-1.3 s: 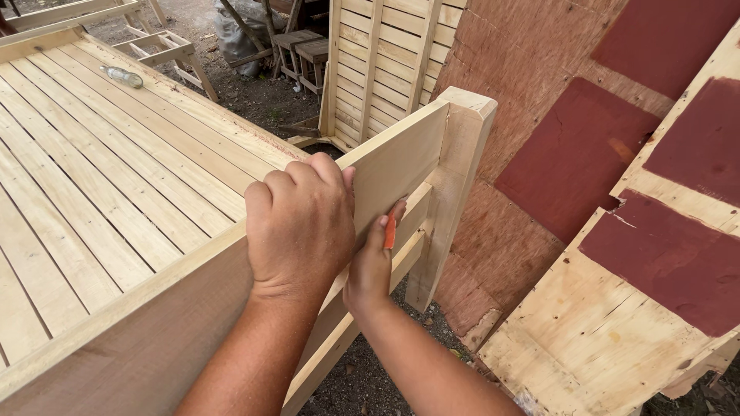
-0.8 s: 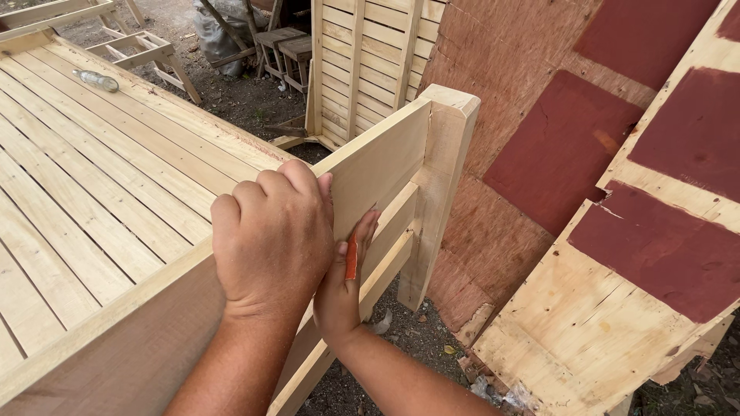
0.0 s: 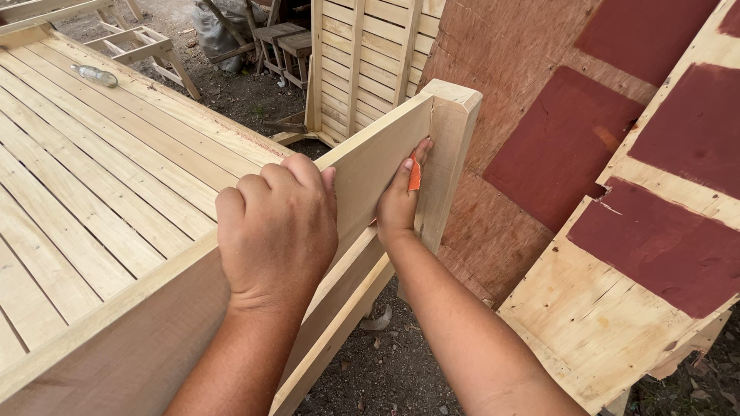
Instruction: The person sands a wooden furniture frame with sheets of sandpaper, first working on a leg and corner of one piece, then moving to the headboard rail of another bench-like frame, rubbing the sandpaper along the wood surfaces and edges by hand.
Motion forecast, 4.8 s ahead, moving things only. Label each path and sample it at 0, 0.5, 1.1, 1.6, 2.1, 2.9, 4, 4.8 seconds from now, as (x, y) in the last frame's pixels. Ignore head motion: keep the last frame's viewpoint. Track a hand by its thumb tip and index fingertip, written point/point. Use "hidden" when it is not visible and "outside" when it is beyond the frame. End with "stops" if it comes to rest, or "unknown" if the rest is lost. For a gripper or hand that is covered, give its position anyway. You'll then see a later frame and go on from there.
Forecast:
orange sandpaper sheet: (415, 173) (409, 165) (407, 154) (374, 173) (367, 193) (361, 214) (392, 188) (373, 197)
left hand: (326, 170)/(284, 203) (326, 169)/(288, 200) (328, 170)/(291, 195) (325, 166)/(290, 192) (326, 169)/(292, 196) (326, 165)/(292, 193) (326, 166)/(290, 196) (327, 164)/(294, 191)
right hand: (408, 158)/(423, 140) (405, 148)/(421, 125) (400, 137)/(420, 107) (358, 170)/(385, 123) (351, 185)/(376, 140) (345, 201)/(372, 158) (384, 171)/(405, 137) (359, 184)/(388, 141)

